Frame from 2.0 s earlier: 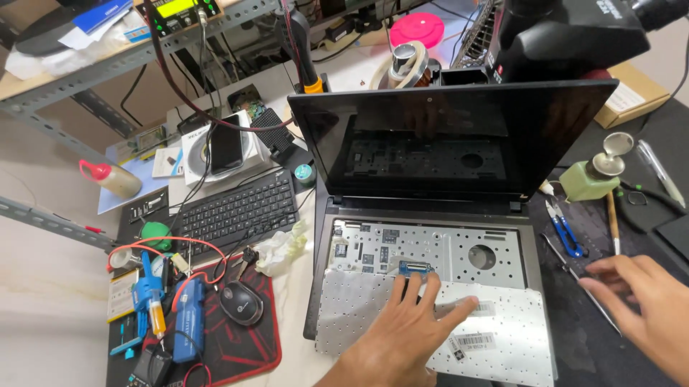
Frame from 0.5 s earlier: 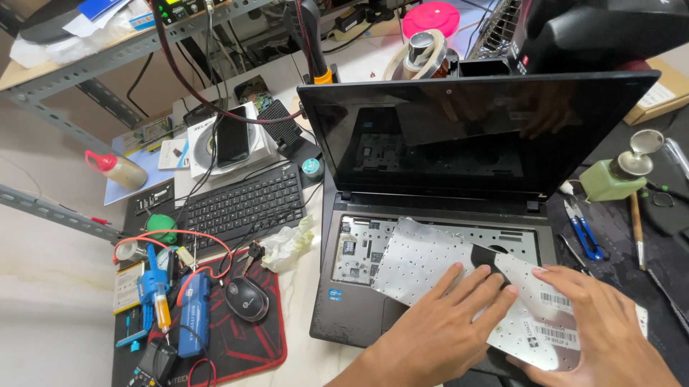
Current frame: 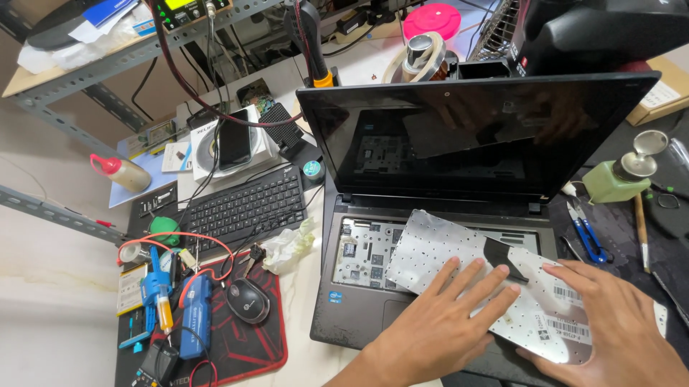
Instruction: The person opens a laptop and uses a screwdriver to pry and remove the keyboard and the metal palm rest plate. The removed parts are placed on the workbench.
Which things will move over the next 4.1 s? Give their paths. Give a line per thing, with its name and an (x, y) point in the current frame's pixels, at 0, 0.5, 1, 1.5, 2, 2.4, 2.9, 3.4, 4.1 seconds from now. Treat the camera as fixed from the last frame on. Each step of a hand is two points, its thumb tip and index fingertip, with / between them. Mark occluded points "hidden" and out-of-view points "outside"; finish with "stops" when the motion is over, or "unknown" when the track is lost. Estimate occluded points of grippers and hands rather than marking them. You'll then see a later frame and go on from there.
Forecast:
silver-backed laptop keyboard: (515, 288) (516, 290) (551, 289) (578, 320) outside outside outside hidden hidden
black-handled screwdriver: (672, 299) (672, 299) (672, 299) (672, 299) outside outside outside (671, 277) (616, 337)
left hand: (486, 341)/(512, 289) (479, 336)/(503, 289) (526, 334)/(529, 344) (530, 318)/(529, 324) outside outside outside (539, 303)/(554, 288) (349, 211)/(336, 210)
right hand: (539, 355)/(553, 268) (536, 355)/(550, 270) (561, 365)/(592, 277) (681, 368)/outside outside outside outside (679, 303)/(669, 303) (598, 307)/(612, 291)

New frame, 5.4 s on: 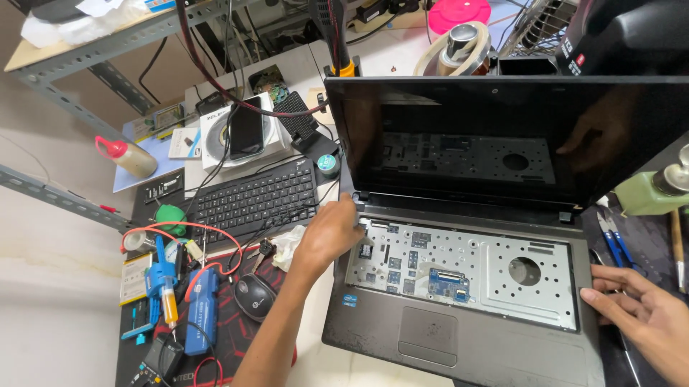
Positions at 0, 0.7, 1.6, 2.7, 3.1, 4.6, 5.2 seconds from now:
thin metal pry tool: (636, 299) (636, 299) (636, 299) (632, 291) (659, 300) outside outside
left hand: (357, 228)/(344, 212) (358, 228)/(345, 211) outside/(573, 347) outside/(601, 385) outside/(607, 384) (650, 298)/(663, 286) outside/(596, 385)
right hand: (591, 294)/(589, 270) (597, 294)/(595, 270) (669, 306)/(661, 290) (655, 333)/(661, 305) (666, 317)/(673, 305) outside outside

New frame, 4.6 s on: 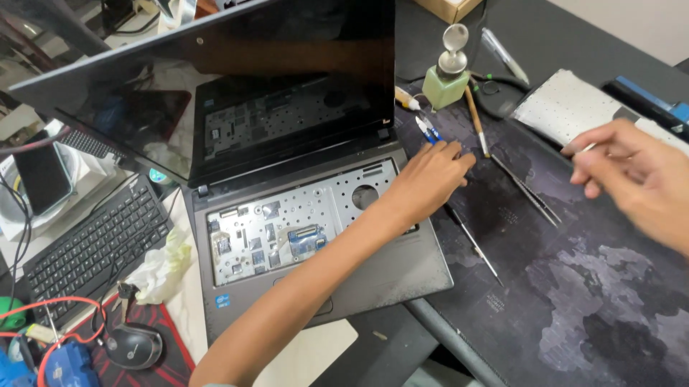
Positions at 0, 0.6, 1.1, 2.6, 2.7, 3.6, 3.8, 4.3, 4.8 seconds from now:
thin metal pry tool: (587, 148) (526, 270) (525, 289) (512, 270) (511, 269) (508, 281) (511, 280) (509, 286) (517, 297)
left hand: (461, 180)/(465, 167) (432, 300)/(444, 270) (439, 301)/(453, 271) (438, 303)/(456, 276) stops
right hand: (584, 159)/(574, 153) (511, 277)/(498, 253) (520, 305)/(478, 273) (520, 286)/(481, 264) (521, 283)/(485, 264) (486, 290)/(474, 272) (493, 288)/(477, 273) (475, 285)/(471, 274) (470, 298)/(467, 287)

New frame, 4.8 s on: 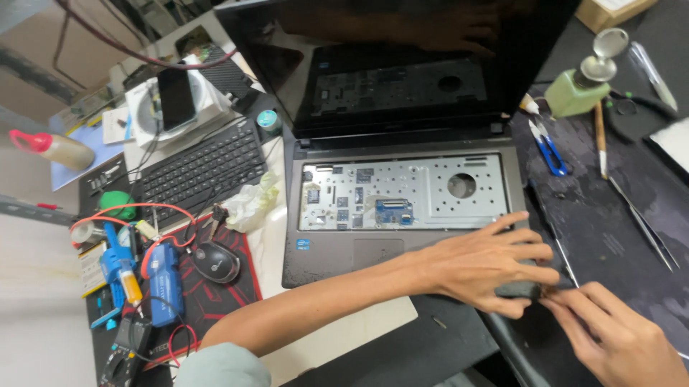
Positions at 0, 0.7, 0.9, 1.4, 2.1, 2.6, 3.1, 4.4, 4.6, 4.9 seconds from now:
thin metal pry tool: (614, 326) (630, 344) (629, 347) (616, 350) (608, 362) (555, 354) (539, 357) (518, 343) (514, 336) (502, 319)
left hand: (518, 310)/(553, 283) (529, 283)/(552, 277) (528, 284)/(553, 279) (530, 285)/(554, 277) (541, 310)/(572, 285) (536, 306)/(561, 283) (568, 286)/(555, 282) (539, 311)/(545, 281) (533, 297)/(536, 277) (534, 302)/(548, 286)
right hand: (553, 313)/(554, 300) (554, 321)/(556, 304) (551, 320)/(560, 310) (548, 315)/(550, 307) (532, 328)/(538, 317) (507, 330)/(511, 313) (488, 325)/(495, 311) (481, 316)/(480, 303) (482, 312)/(481, 296) (482, 312)/(487, 298)

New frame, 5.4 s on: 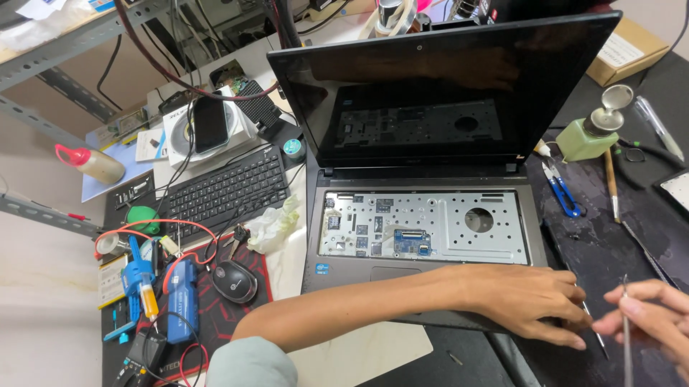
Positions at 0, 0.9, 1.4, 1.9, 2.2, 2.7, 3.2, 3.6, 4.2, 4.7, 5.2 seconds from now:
thin metal pry tool: (627, 328) (598, 302) (589, 316) (548, 288) (455, 361) (418, 382) (420, 385) outside outside outside (439, 381)
left hand: (577, 352)/(584, 331) (616, 305)/(610, 308) (598, 328)/(587, 330) (548, 312)/(562, 317) (466, 353)/(486, 325) (436, 339)/(454, 329) (433, 333)/(448, 339) (433, 338)/(450, 331) (437, 337)/(452, 329) (438, 336)/(455, 329) (449, 335)/(463, 330)
right hand: (633, 302)/(617, 299) (624, 251)/(584, 249) (550, 248)/(534, 264) (539, 256)/(541, 261) (537, 256)/(537, 258) (537, 258)/(540, 260) (538, 258)/(542, 261) (542, 259)/(543, 263) (538, 258)/(541, 264) (537, 258)/(540, 263) (536, 253)/(542, 257)

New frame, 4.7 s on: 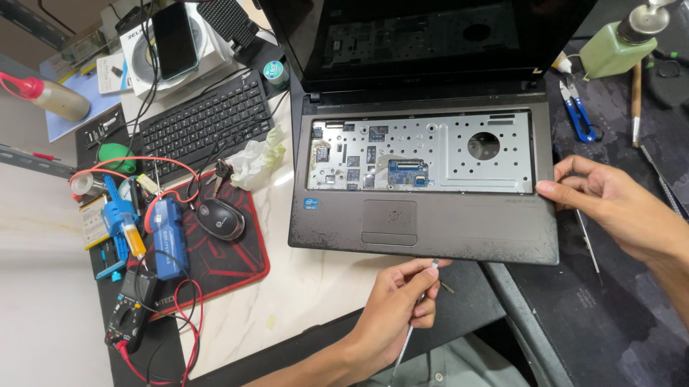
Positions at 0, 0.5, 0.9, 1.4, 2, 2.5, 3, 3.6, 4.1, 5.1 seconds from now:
open gray laptop: (423, 97) (423, 94) (422, 97) (422, 95) (425, 90) (423, 92) (420, 96) (422, 97) (419, 94) (429, 193)
thin metal pry tool: (412, 320) (432, 312) (448, 315) (446, 320) (390, 228) (399, 227) (397, 228) hidden hidden hidden
left hand: (433, 270)/(451, 263) (445, 269)/(459, 263) (461, 269)/(476, 266) (467, 294)/(486, 290) (482, 272)/(462, 187) (483, 274)/(451, 192) (480, 279)/(454, 194) (289, 57)/(270, 43) (291, 45)/(288, 26) (307, 129)/(312, 112)
right hand: (544, 188)/(547, 193) (543, 183)/(549, 187) (541, 186)/(544, 192) (546, 184)/(548, 193) (549, 192)/(550, 189) (551, 200)/(555, 182) (548, 200)/(552, 184) (539, 253)/(560, 207) (551, 253)/(527, 230) (658, 299)/(671, 269)

